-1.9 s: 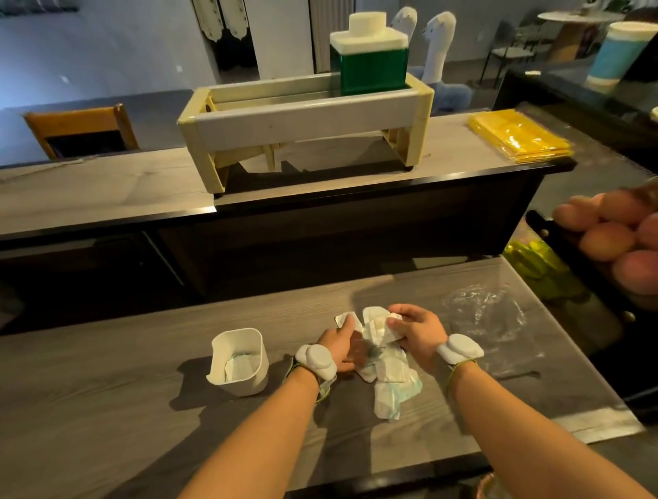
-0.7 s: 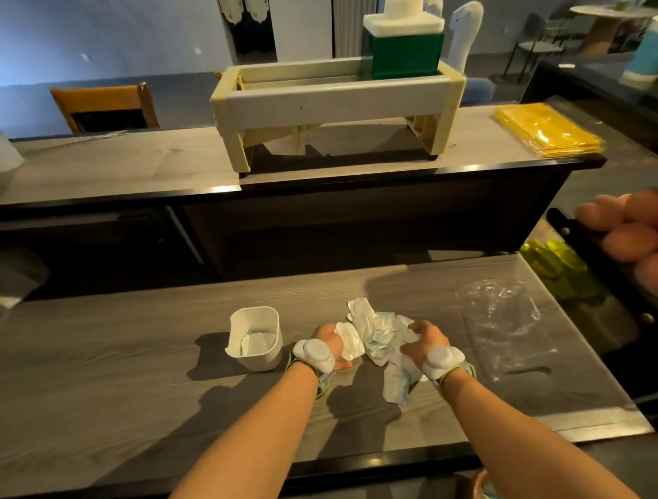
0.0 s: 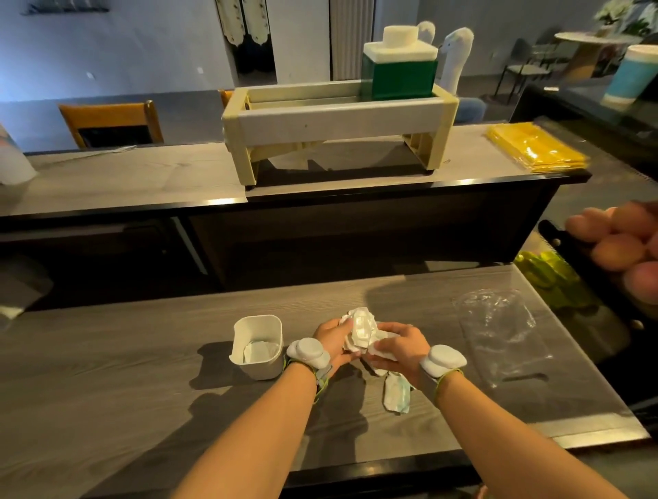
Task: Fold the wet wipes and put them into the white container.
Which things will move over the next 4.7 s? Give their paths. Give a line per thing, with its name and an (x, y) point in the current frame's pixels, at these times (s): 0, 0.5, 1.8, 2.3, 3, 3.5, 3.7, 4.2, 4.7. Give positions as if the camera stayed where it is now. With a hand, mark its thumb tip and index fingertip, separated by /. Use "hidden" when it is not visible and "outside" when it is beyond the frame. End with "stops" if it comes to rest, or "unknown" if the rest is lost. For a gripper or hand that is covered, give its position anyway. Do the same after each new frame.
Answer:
bunch of white wet wipes: (363, 331) (361, 335) (360, 338) (350, 339) (334, 330) (295, 288) (278, 295) (251, 339) (251, 340)
left hand: (355, 325)/(361, 321) (355, 334)/(353, 323) (350, 328)/(360, 328) (345, 333)/(351, 328) (332, 325)/(334, 328) (291, 281)/(297, 285) (269, 276)/(273, 284) (228, 338)/(234, 339) (229, 338)/(236, 343)
right hand: (375, 348)/(371, 330) (368, 338)/(370, 342) (364, 335)/(361, 342) (356, 344)/(357, 340) (335, 325)/(339, 331) (289, 291)/(291, 290) (265, 299)/(269, 297) (245, 341)/(260, 329) (250, 330)/(257, 330)

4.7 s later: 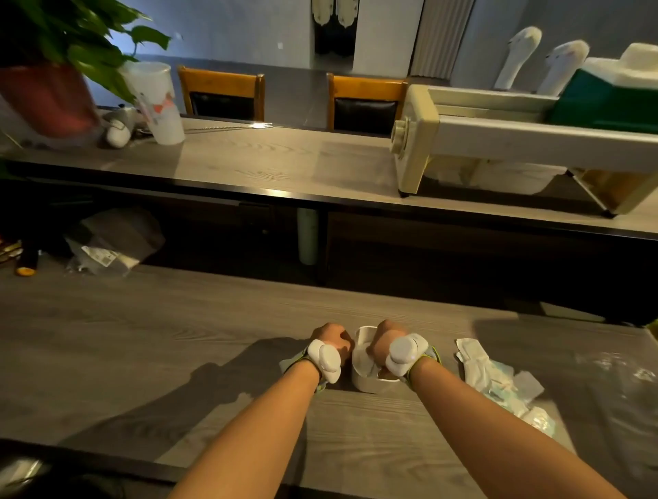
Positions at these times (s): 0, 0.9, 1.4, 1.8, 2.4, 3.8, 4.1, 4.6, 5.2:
stack of white wet wipes: hidden hidden hidden hidden hidden (478, 405) (463, 402) (475, 421) (436, 409)
left hand: (348, 344)/(351, 349) (417, 323)/(416, 330) (476, 395)/(484, 400) (494, 413)/(493, 413) (494, 411)/(504, 381) (482, 403)/(488, 403) (468, 404)/(466, 393) (467, 393)/(457, 397) (443, 389)/(429, 393)
right hand: (374, 342)/(375, 341) (440, 333)/(435, 334) (520, 429)/(527, 412) (514, 444)/(515, 406) (549, 404)/(549, 400) (520, 431)/(528, 409) (528, 445)/(528, 428) (502, 436)/(507, 436) (482, 389)/(477, 377)

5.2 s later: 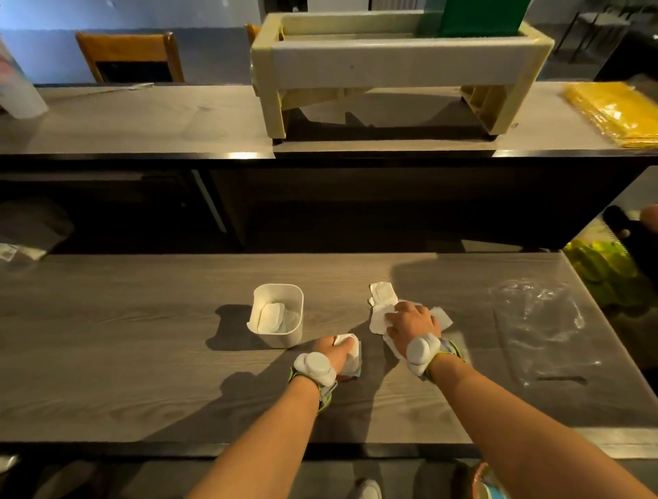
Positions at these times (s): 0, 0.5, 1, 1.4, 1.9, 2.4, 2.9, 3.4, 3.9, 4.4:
stack of white wet wipes: (350, 354) (349, 346) (350, 331) (322, 297) (267, 307) (270, 311) (272, 316) stops
bunch of white and blue wet wipes: hidden hidden hidden hidden hidden hidden hidden (403, 334) (393, 346) (398, 323)
left hand: (351, 335)/(344, 341) (346, 331)/(350, 339) (342, 306)/(341, 319) (318, 286)/(327, 286) (245, 283)/(255, 286) (243, 321)/(250, 319) (266, 360)/(269, 363) (330, 365)/(333, 365) (368, 351)/(369, 354) (389, 301)/(389, 317)
right hand: (389, 329)/(388, 319) (385, 337)/(381, 324) (378, 306)/(376, 306) (322, 297)/(332, 282) (268, 310)/(276, 313) (266, 311)/(279, 308) (313, 297)/(309, 301) (402, 343)/(417, 334) (415, 352)/(407, 344) (411, 335)/(412, 325)

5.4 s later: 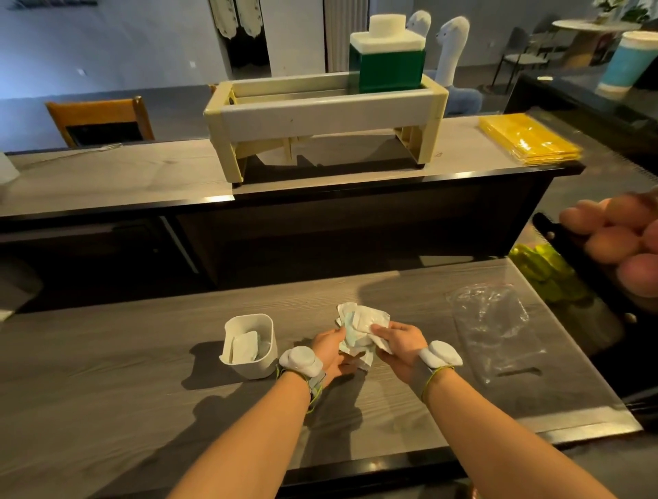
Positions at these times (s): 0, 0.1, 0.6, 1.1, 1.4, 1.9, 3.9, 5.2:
bunch of white and blue wet wipes: (364, 326) (363, 327) (356, 335) (362, 339) (360, 333) (335, 324) (243, 344) (243, 344)
left hand: (348, 327)/(360, 332) (354, 327)/(360, 334) (349, 330)/(354, 334) (360, 334)/(364, 331) (358, 330)/(361, 328) (322, 317)/(329, 320) (270, 390)/(275, 382) (315, 371)/(318, 366)
right hand: (369, 331)/(370, 331) (367, 327)/(372, 329) (351, 339)/(360, 351) (378, 306)/(380, 317) (379, 305)/(376, 323) (332, 327)/(340, 332) (291, 336)/(297, 337) (343, 352)/(340, 330)

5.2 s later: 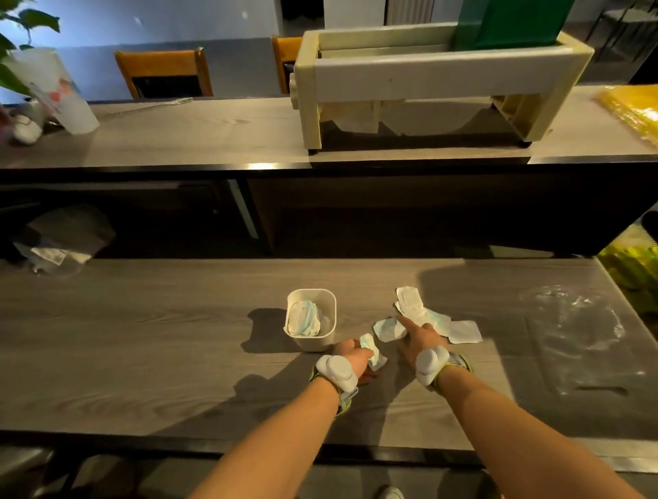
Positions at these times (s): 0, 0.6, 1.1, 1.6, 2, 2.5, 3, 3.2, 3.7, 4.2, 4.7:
small stack of white wet wipes: (371, 351) (387, 353) (414, 338) (386, 339) (385, 339) (392, 328) (397, 329) (392, 336) (379, 306) (311, 295) (310, 315)
left hand: (372, 354)/(375, 348) (386, 355)/(389, 344) (420, 340)/(417, 338) (392, 339)/(393, 330) (389, 337)/(389, 335) (395, 334)/(395, 329) (389, 345)/(398, 332) (390, 328)/(398, 334) (370, 298)/(372, 298) (288, 285)/(296, 281) (289, 312)/(297, 308)
right hand: (402, 338)/(399, 315) (429, 343)/(426, 348) (430, 349)/(430, 360) (413, 309)/(412, 313) (424, 309)/(414, 313) (411, 329)/(404, 334) (426, 339)/(416, 346) (419, 347)/(411, 355) (387, 303)/(387, 303) (309, 291)/(316, 301) (298, 303)/(315, 309)

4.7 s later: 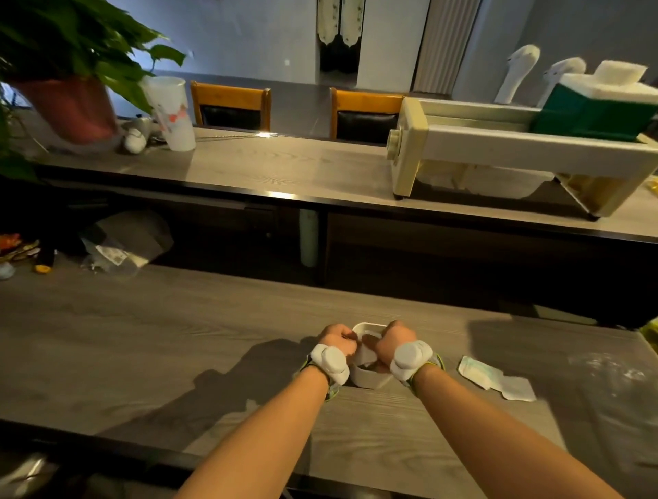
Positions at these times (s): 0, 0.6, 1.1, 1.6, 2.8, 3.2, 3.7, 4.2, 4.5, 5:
pair of white and blue wet wipes: (497, 380) (499, 381) (501, 381) (491, 383) (429, 327) (407, 326) (377, 341) (376, 348) stops
left hand: (353, 344)/(359, 341) (431, 335)/(442, 341) (482, 366)/(485, 352) (476, 371)/(478, 364) (424, 334)/(418, 337) (390, 312)/(387, 324) (362, 336)/(365, 334) (361, 343)/(366, 337) (354, 341)/(360, 336) (361, 383)/(346, 354)
right hand: (366, 336)/(379, 344) (457, 357)/(453, 363) (515, 392)/(523, 373) (528, 402)/(542, 418) (431, 326)/(423, 330) (411, 331)/(406, 323) (378, 338)/(381, 335) (381, 346)/(388, 335) (374, 351)/(387, 344) (387, 390)/(383, 367)

